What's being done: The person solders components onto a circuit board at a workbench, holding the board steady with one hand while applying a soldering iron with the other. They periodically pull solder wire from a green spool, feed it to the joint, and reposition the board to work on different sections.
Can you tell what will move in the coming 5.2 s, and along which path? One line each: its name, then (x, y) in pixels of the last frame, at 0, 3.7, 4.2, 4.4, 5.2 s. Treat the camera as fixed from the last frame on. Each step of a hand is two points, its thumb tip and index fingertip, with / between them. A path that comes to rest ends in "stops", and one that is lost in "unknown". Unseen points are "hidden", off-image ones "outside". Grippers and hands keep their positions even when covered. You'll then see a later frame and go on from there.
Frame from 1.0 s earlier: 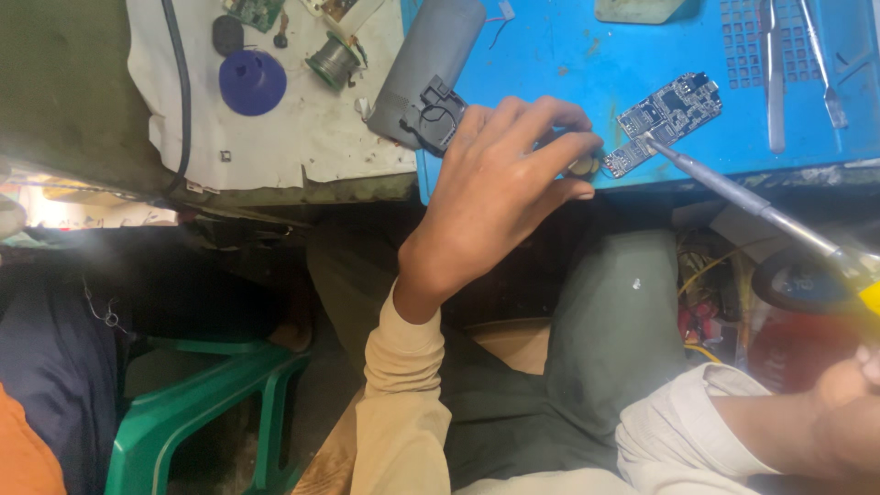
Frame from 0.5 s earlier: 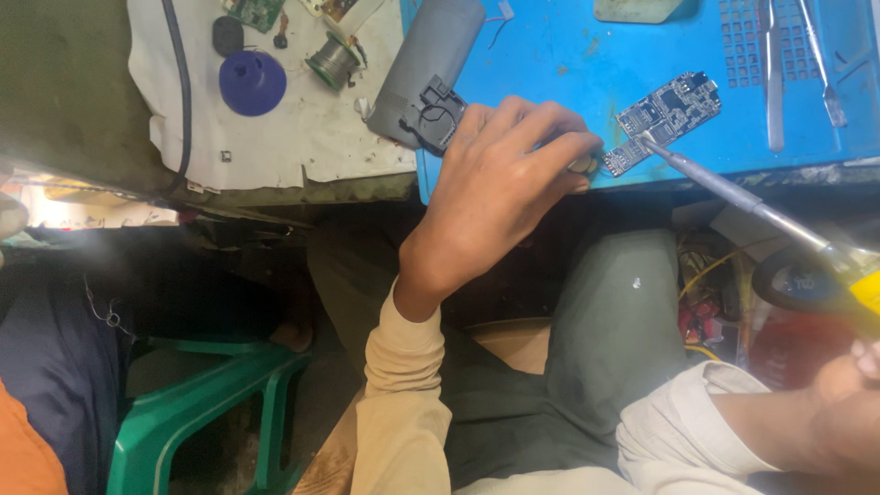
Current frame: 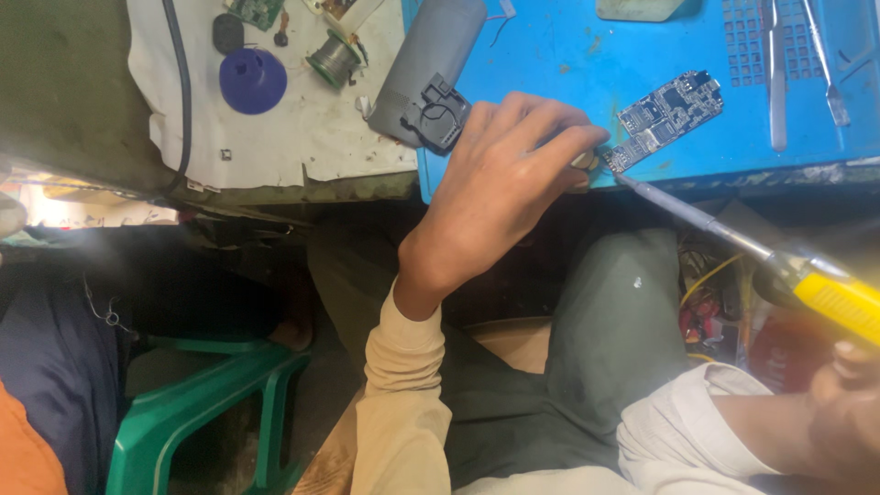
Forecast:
yellow-handled soldering iron: (784, 264) hidden outside outside outside
green solder wire spool: (334, 59) (370, 9) (787, 216) (815, 220) (802, 212)
left hand: (580, 181)/(597, 138) (389, 27)/outside (765, 265)/(802, 164) (784, 261)/(829, 180) (785, 262)/(805, 177)

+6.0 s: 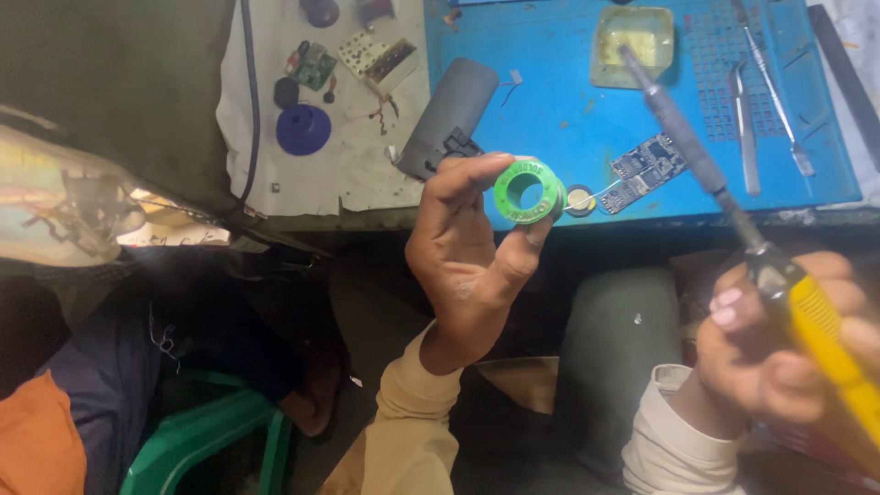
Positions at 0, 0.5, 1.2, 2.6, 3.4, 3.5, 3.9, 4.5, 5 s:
yellow-handled soldering iron: (770, 268) (692, 275) (730, 281) (784, 212) (788, 213) (788, 216) stops
green solder wire spool: (527, 193) (500, 180) (505, 175) (539, 198) (546, 197) (552, 198) (546, 204) (548, 205) (553, 206)
left hand: (537, 236)/(503, 169) (517, 214)/(471, 164) (521, 209)/(475, 165) (548, 228)/(505, 171) (553, 232)/(514, 177) (556, 231)/(517, 177) (551, 236)/(509, 178) (558, 241)/(510, 187) (558, 236)/(515, 178)
right hand: (811, 375)/(771, 319) (663, 351)/(689, 337) (738, 363)/(730, 331) (879, 271)/(847, 263) outside/(852, 271) outside/(855, 272) outside/(854, 281) outside/(859, 279) outside/(857, 281)

